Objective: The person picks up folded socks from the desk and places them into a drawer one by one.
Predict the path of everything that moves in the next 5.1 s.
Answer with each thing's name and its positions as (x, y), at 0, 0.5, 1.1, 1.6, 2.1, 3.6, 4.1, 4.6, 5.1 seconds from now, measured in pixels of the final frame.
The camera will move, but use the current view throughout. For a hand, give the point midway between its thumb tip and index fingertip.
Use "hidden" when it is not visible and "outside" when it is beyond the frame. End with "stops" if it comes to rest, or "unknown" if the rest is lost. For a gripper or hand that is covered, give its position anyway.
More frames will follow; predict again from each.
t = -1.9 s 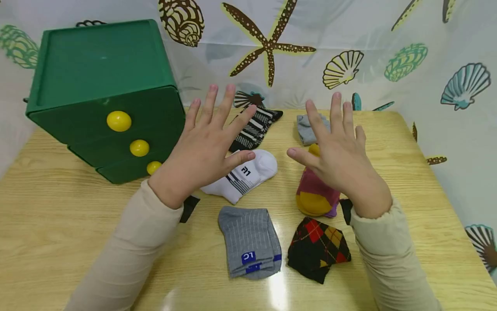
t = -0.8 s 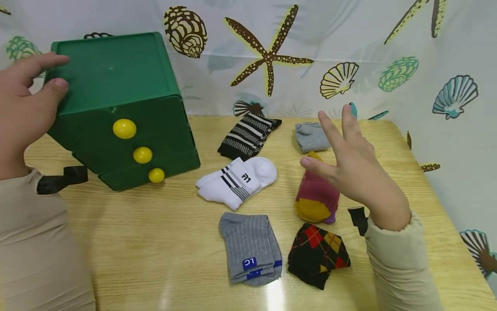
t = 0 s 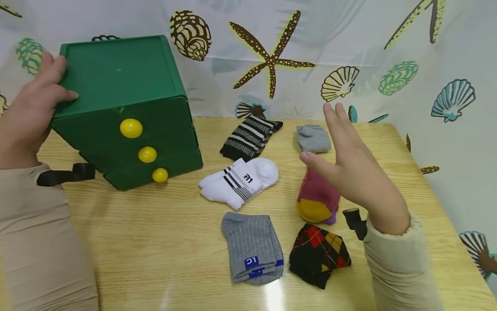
green drawer with yellow knob: (129, 124) (129, 124) (129, 124) (129, 124) (129, 124) (134, 145) (135, 153) (138, 161) (142, 170)
right hand: (293, 132) (246, 101) (177, 106) (145, 123) (131, 130) (130, 150) (132, 158) (135, 166) (140, 176)

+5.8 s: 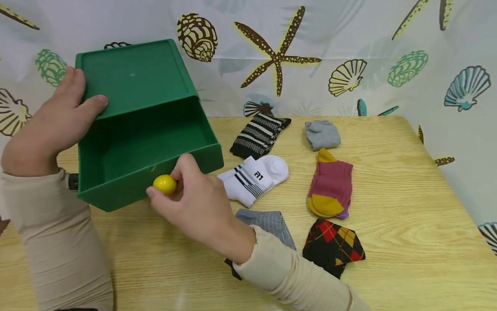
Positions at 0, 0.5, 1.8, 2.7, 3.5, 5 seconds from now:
green drawer with yellow knob: (158, 175) (164, 185) (162, 199) stops
maroon and mustard socks: (330, 186) (330, 186) (330, 186) (330, 186) (330, 186) (336, 171)
right hand: (159, 185) (165, 198) (166, 217) (264, 178) (323, 157) (311, 154)

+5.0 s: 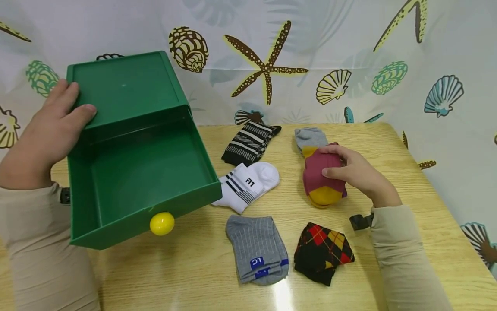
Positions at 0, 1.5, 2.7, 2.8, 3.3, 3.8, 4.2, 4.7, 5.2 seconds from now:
maroon and mustard socks: (324, 175) (363, 142) (254, 142) (234, 155) (168, 145) (136, 174) (117, 189) (113, 194) (120, 194)
right hand: (301, 160) (354, 118) (249, 120) (225, 125) (158, 110) (116, 147) (116, 163) (114, 176) (170, 123)

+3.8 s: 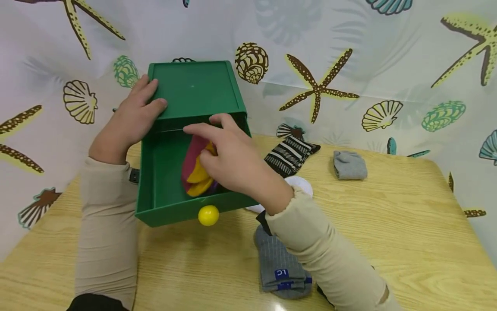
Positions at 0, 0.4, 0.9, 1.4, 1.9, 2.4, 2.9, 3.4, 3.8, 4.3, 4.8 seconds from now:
maroon and mustard socks: (200, 166) (179, 176) stops
small light gray folded socks: (350, 166) (350, 166) (350, 166) (350, 166) (350, 166) (348, 166) (350, 175) (333, 159) (310, 141) (243, 134) (225, 167)
right hand: (188, 140) (183, 154) (180, 165) (237, 126) (316, 134) (322, 154) (325, 163) (311, 153) (289, 136) (233, 126) (211, 153)

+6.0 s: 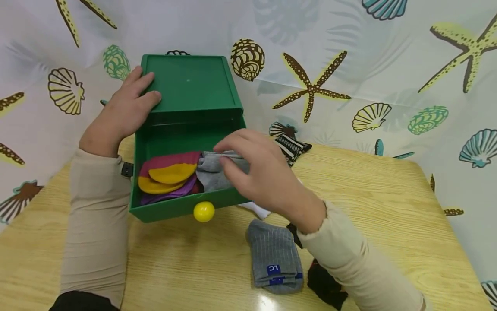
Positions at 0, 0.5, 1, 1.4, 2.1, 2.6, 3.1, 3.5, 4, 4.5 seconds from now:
green drawer with yellow knob: (200, 199) (200, 199) (200, 199) (201, 198) (201, 185) (198, 167) (195, 153) (194, 143) (194, 136) (194, 132)
right hand: (207, 157) (215, 198) (194, 207) (194, 202) (194, 190) (190, 172) (187, 158) (185, 148) (185, 140) (185, 137)

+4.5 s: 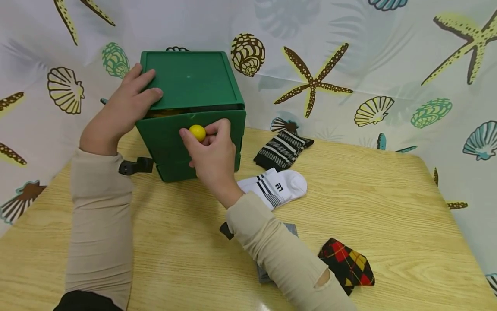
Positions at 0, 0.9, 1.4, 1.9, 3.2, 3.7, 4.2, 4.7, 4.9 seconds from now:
green drawer with yellow knob: hidden (176, 151) (176, 151) (176, 151) (195, 150) (197, 151) (199, 157) (199, 162) (199, 162)
right hand: (186, 135) (185, 129) (185, 128) (184, 128) (188, 150) (188, 152) (190, 158) (190, 164) (191, 164)

